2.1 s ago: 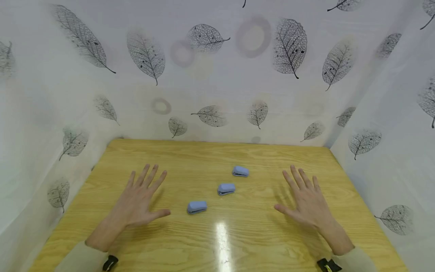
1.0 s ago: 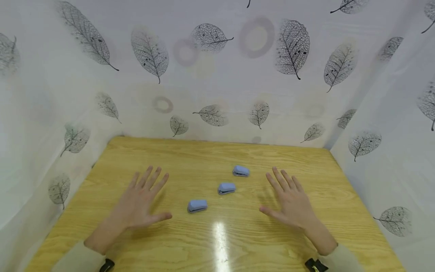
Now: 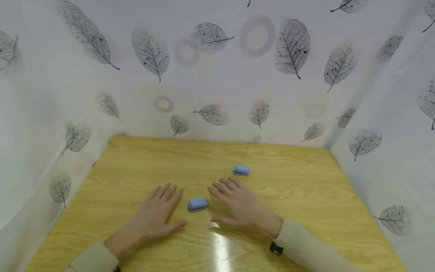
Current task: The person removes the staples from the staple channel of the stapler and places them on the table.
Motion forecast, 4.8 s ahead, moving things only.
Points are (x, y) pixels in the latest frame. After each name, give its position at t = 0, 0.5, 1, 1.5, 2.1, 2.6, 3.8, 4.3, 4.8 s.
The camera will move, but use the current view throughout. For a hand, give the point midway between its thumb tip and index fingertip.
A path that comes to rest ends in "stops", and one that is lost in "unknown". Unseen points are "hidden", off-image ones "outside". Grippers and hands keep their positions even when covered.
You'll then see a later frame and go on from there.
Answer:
small blue stapler: (198, 205) (198, 205) (198, 204) (191, 201) (179, 196) (174, 194) (174, 192) (178, 192) (180, 192)
left hand: (184, 206) (188, 207) (189, 207) (184, 205) (172, 200) (168, 198) stops
right hand: (209, 204) (202, 203) (200, 203) (194, 202) (182, 197) (174, 194) (173, 193) (181, 188) (189, 187)

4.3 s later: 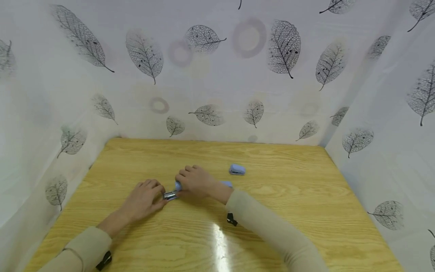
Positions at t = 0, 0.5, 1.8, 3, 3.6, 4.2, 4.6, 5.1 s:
small blue stapler: (174, 193) (176, 192) (178, 188) (179, 184) stops
right hand: (177, 189) (185, 187) (185, 180) (177, 189) (175, 191) (174, 191) (173, 191) (179, 187)

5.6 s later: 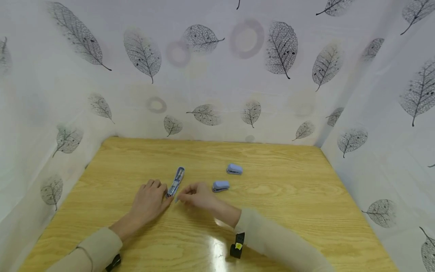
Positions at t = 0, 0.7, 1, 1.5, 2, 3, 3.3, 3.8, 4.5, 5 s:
small blue stapler: (221, 186) (221, 186) (221, 186) (221, 186) (221, 186) (221, 186) (221, 186) (219, 186) (212, 193) (209, 196)
silver strip of staples: (178, 199) (161, 229) (163, 229) (163, 230) (163, 230) (163, 230) (163, 230) (163, 230) hidden hidden
left hand: (168, 197) (167, 196) (168, 197) (167, 197) (168, 197) (168, 197) (168, 198) (167, 194) (194, 199) (201, 202)
right hand: (177, 198) (162, 225) (162, 226) (178, 215) (200, 200) (221, 187) (221, 187) (220, 187) (213, 193) (209, 196)

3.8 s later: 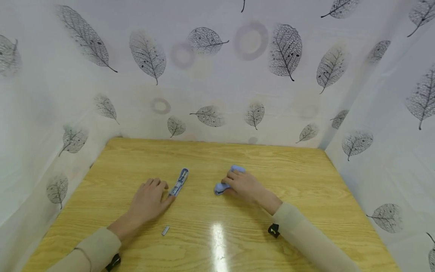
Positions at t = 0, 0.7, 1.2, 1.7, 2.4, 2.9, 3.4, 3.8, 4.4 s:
small blue stapler: (222, 187) (215, 195) (211, 197) stops
left hand: (170, 195) (197, 200) (203, 203) stops
right hand: (223, 189) (216, 195) (212, 197) stops

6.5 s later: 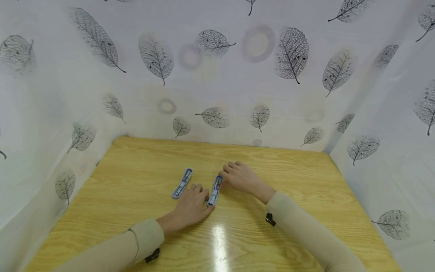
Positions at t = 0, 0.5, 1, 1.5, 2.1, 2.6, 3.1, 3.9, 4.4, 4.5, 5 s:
silver strip of staples: hidden hidden hidden hidden hidden hidden (218, 192) (217, 218) (215, 224) stops
right hand: (221, 182) (220, 181) (221, 188) (217, 195) (212, 199) (213, 199) (218, 193) (219, 216) (217, 219) (218, 217) (231, 191)

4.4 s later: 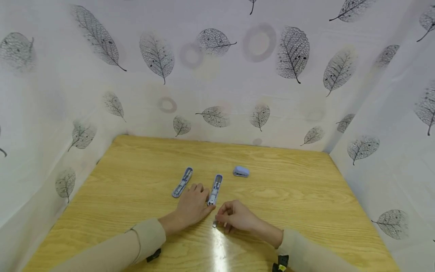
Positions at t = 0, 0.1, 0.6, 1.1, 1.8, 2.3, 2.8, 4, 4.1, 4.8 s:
small blue stapler: (241, 172) (241, 172) (241, 172) (241, 172) (240, 170) (245, 174) (254, 183) (254, 200) stops
left hand: (210, 206) (210, 206) (210, 206) (210, 206) (210, 206) (210, 206) (216, 199) (249, 205) stops
right hand: (217, 218) (218, 216) (231, 190) (237, 177) (241, 171) (245, 174) (254, 184) (255, 199) stops

